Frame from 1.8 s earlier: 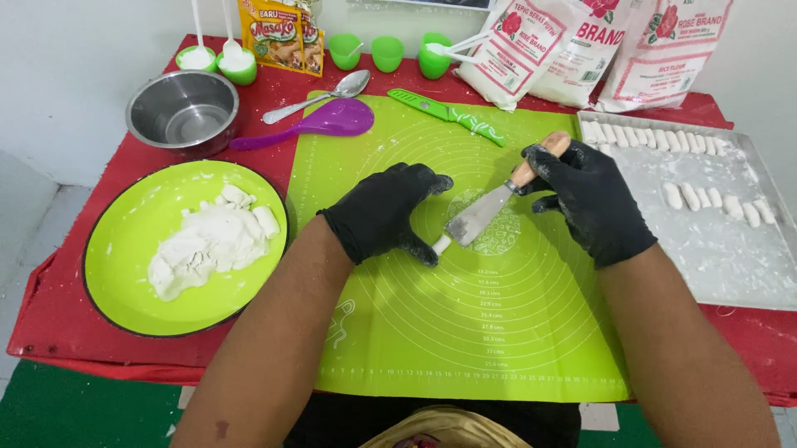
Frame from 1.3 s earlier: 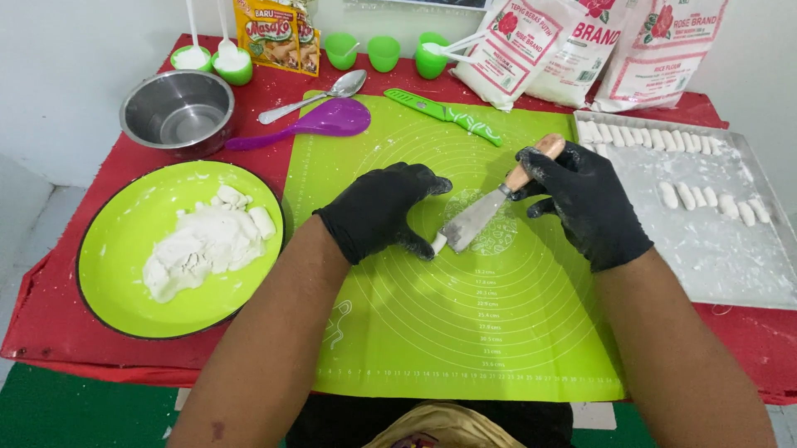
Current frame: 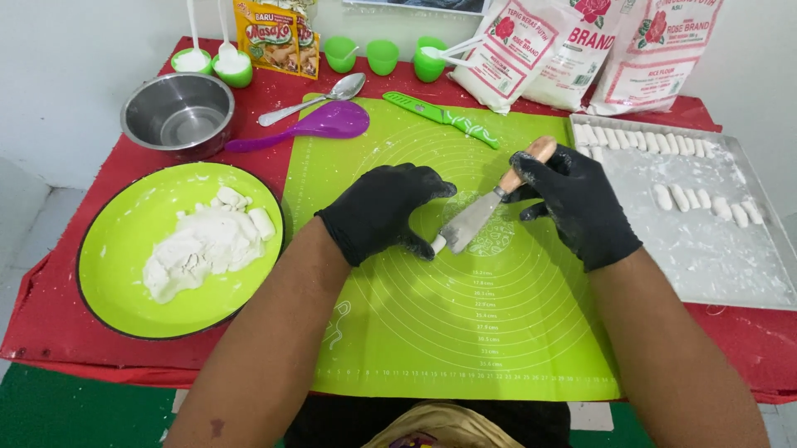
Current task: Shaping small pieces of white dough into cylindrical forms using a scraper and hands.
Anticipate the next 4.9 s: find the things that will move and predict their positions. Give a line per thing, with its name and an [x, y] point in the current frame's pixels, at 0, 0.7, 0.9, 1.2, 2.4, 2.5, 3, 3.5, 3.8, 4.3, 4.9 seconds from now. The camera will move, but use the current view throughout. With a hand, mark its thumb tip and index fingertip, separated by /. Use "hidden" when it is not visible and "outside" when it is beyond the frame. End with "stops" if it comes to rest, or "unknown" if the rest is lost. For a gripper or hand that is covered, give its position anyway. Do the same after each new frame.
metal scraper with wooden handle: [498, 193] [510, 187] [499, 193] [493, 198] [532, 165] [533, 154] [461, 162] [476, 221] [478, 233] stops
small white dough piece: [437, 244] [437, 244] [437, 244] [440, 240] [465, 186] [462, 159] [412, 107] [491, 143] [500, 159] [507, 154] [544, 137]
left hand: [436, 257]/[451, 191] [438, 259]/[449, 188] [437, 258]/[450, 190] [435, 254]/[449, 188] [433, 155]/[442, 123] [425, 174]/[449, 148] [449, 147]/[454, 176] [487, 197]/[467, 227] [491, 213]/[469, 243] [491, 220]/[469, 248] [491, 221]/[474, 248]
right hand: [514, 156]/[514, 162] [528, 147]/[529, 153] [516, 154]/[516, 162] [506, 156]/[503, 165] [578, 140]/[550, 155] [578, 137]/[558, 140] [502, 177]/[497, 173] [501, 179]/[516, 131] [495, 176]/[514, 129] [502, 170]/[526, 122] [557, 140]/[565, 108]

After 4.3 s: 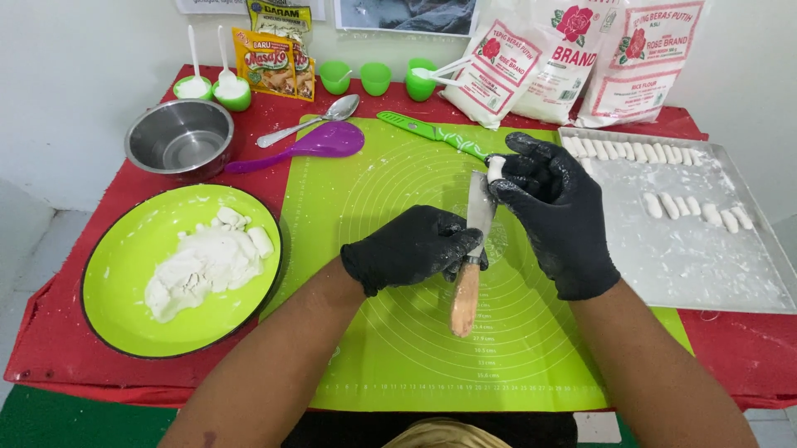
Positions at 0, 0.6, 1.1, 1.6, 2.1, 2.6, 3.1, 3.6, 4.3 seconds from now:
small white dough piece: [496, 169] [529, 152] [635, 136] [603, 164] [602, 167] [599, 167] [605, 170] [605, 171] [615, 174]
right hand: [491, 184]/[513, 138] [543, 155]/[550, 124] [636, 139]/[646, 112] [602, 163]/[609, 150] [601, 163]/[606, 152] [604, 166]/[603, 152] [612, 162]/[614, 154] [611, 167]/[617, 158] [628, 170]/[621, 163]

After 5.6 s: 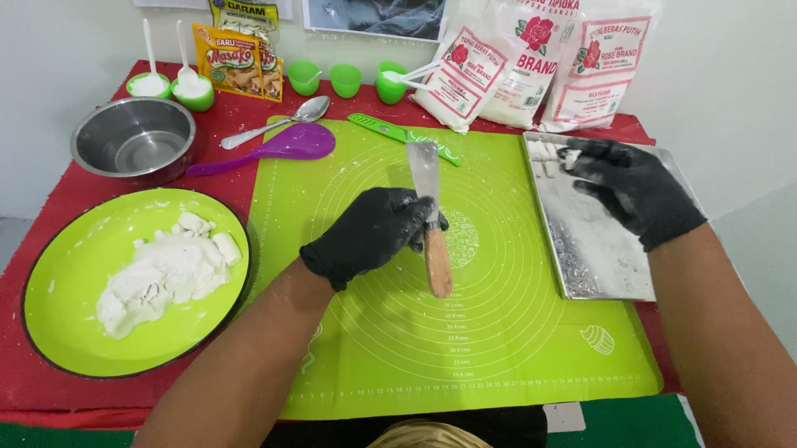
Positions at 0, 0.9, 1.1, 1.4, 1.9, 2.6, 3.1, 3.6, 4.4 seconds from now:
metal scraper with wooden handle: [431, 218] [387, 162] [383, 164] [386, 164] [386, 163] [391, 166] [412, 177] [463, 179] hidden
small white dough piece: [569, 158] [416, 243] [416, 244] [416, 244] [416, 244] [416, 244] [416, 244] [416, 241] hidden
left hand: [431, 200]/[443, 225] [376, 150]/[391, 180] [385, 154]/[390, 177] [400, 177]/[390, 168] [387, 157]/[396, 171] [392, 161]/[396, 164] [408, 158]/[408, 186] [429, 252]/[417, 238] [435, 205]/[432, 181]
right hand: [581, 168]/[576, 148] [411, 251]/[428, 236] [465, 199]/[455, 180] [562, 140]/[565, 154] [564, 137]/[560, 162] [566, 135]/[558, 163] [432, 240]/[431, 179] [485, 198]/[483, 174] [444, 226]/[435, 202]

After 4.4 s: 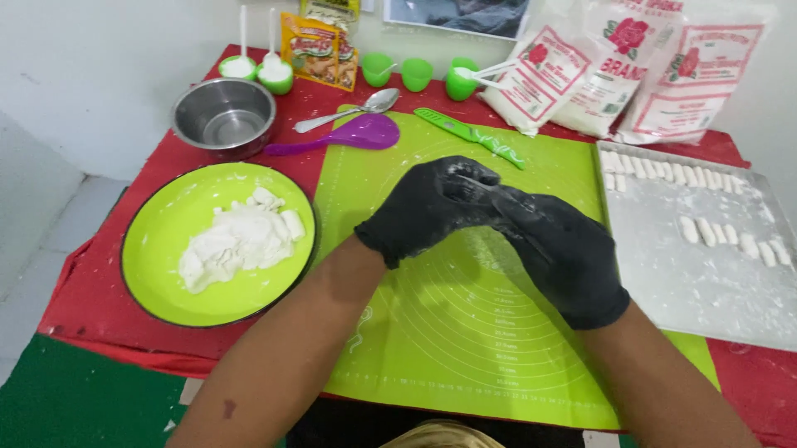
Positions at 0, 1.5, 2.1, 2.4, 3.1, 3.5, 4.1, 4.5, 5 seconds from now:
small white dough piece: hidden hidden hidden hidden hidden [450, 249] [475, 233] [491, 223] hidden
left hand: [502, 207]/[501, 182] [443, 210]/[444, 206] [441, 208]/[442, 205] [441, 207]/[442, 204] [443, 208]/[441, 207] [445, 205]/[439, 206] [445, 205]/[436, 205] [455, 205]/[447, 203] [500, 213]/[501, 194]
right hand: [507, 229]/[501, 204] [459, 238]/[442, 216] [471, 301]/[455, 297] [472, 303]/[455, 303] [475, 251]/[463, 236] [458, 256]/[447, 234] [466, 269]/[458, 260] [484, 235]/[484, 215] [501, 220]/[505, 200]

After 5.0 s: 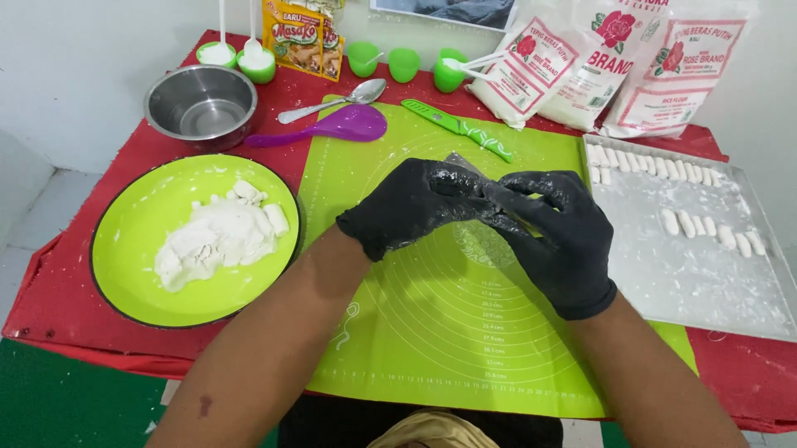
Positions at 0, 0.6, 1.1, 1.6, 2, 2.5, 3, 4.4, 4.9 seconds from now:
small white dough piece: hidden hidden hidden [509, 206] [514, 206] hidden hidden hidden [461, 245]
left hand: [488, 206]/[489, 186] [495, 204]/[500, 181] [496, 203]/[500, 191] [498, 205]/[503, 189] [500, 203]/[506, 190] [502, 209]/[508, 196] [508, 201]/[510, 187] [469, 164]/[464, 136] [431, 202]/[430, 191]
right hand: [490, 213]/[493, 192] [485, 216]/[497, 193] [494, 215]/[503, 196] [505, 209]/[512, 191] [504, 208]/[517, 189] [507, 214]/[512, 198] [509, 218]/[520, 199] [488, 220]/[476, 196] [468, 240]/[455, 225]

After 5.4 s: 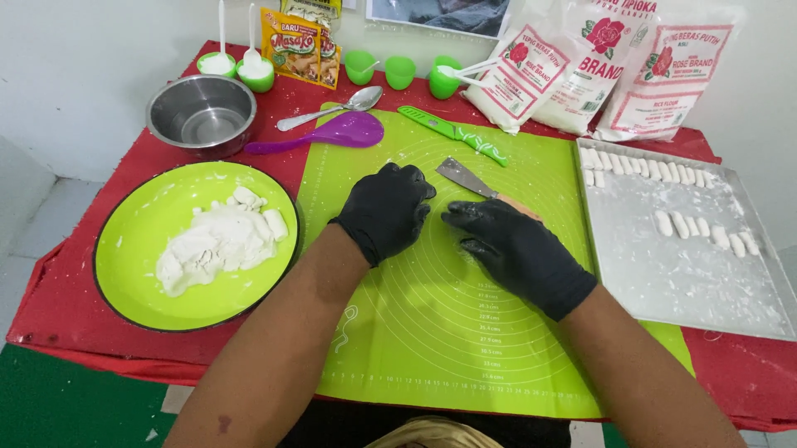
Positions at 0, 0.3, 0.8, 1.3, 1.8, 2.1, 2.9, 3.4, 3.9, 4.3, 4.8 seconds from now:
small white dough piece: hidden hidden hidden [464, 237] [461, 243] [459, 246] hidden hidden [474, 256] [450, 234] [423, 207]
left hand: [429, 206]/[427, 195] [427, 207]/[425, 196] [427, 209]/[426, 198] [427, 209]/[426, 199] [429, 208]/[428, 195] [428, 209]/[426, 198] [431, 211]/[427, 200] [430, 211]/[425, 199] [429, 209]/[430, 196] [427, 149]/[426, 122] [406, 124]/[399, 91]
right hand: [464, 242]/[444, 218] [462, 272]/[444, 233] [478, 256]/[466, 231] [470, 245]/[454, 228] [469, 250]/[448, 238] [461, 256]/[450, 231] [463, 240]/[449, 217] [449, 264]/[439, 217] [498, 317]/[482, 258] [427, 268]/[427, 208] [398, 158]/[390, 115]

